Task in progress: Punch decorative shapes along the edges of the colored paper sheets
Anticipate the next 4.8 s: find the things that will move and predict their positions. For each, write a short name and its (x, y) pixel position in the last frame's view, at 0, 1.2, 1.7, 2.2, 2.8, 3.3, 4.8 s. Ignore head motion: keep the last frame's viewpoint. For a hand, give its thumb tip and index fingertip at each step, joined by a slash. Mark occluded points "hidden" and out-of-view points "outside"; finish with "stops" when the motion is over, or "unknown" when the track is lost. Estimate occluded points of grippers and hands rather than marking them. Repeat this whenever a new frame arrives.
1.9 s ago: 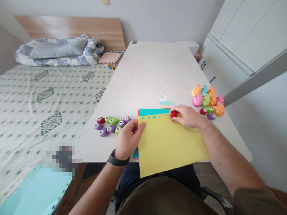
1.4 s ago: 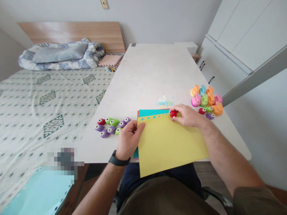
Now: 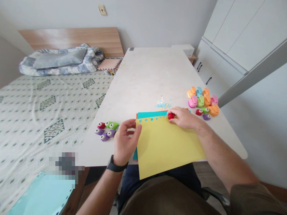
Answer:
left hand: (141, 126)/(136, 121) (174, 123)/(170, 117) (174, 122)/(171, 115) (161, 124)/(158, 112) (143, 124)/(143, 116) (143, 125)/(140, 115) (142, 124)/(140, 116)
right hand: (170, 120)/(169, 118) (172, 119)/(170, 118) (172, 119)/(170, 117) (171, 119)/(169, 115) (172, 116)/(169, 114) (171, 115)/(168, 113) (170, 112)/(168, 112)

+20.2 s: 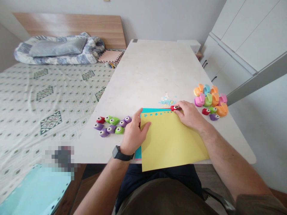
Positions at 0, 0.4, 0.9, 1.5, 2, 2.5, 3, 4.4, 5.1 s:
small red craft punch: (174, 108) (174, 108) (174, 108) (175, 104) (179, 100) (180, 101) (180, 98) (176, 98) (180, 95)
left hand: (149, 123)/(142, 109) (149, 123)/(142, 109) (148, 123)/(142, 109) (148, 123)/(142, 109) (148, 122)/(142, 109) (168, 108)/(169, 105) (176, 101)/(176, 102) (171, 104)/(171, 106) (164, 101)/(166, 100)
right hand: (176, 111)/(174, 108) (176, 111)/(174, 108) (177, 111)/(175, 108) (177, 107)/(177, 104) (183, 100)/(180, 100) (183, 100)/(180, 101) (182, 99)/(180, 99) (178, 99)/(176, 100) (182, 96)/(181, 97)

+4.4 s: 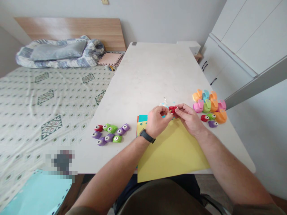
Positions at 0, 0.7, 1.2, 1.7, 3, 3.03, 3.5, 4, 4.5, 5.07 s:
small red craft punch: (173, 110) (177, 107) (178, 106) (185, 105) (189, 110) (189, 110) (188, 111) (188, 111) (183, 118) (183, 118)
left hand: (169, 113)/(169, 115) (162, 109)/(164, 107) (161, 108)/(162, 104) (156, 120)/(155, 113) (141, 149)/(140, 138) (141, 149)/(140, 137) (141, 144)/(139, 133) (142, 139)/(137, 149) stops
right hand: (176, 109)/(174, 109) (180, 106)/(179, 106) (181, 106)/(180, 106) (185, 107)/(185, 103) (184, 109)/(186, 104) (184, 109)/(186, 104) (184, 108)/(185, 104) (183, 108)/(184, 104) (143, 125)/(142, 115) (122, 132)/(123, 129)

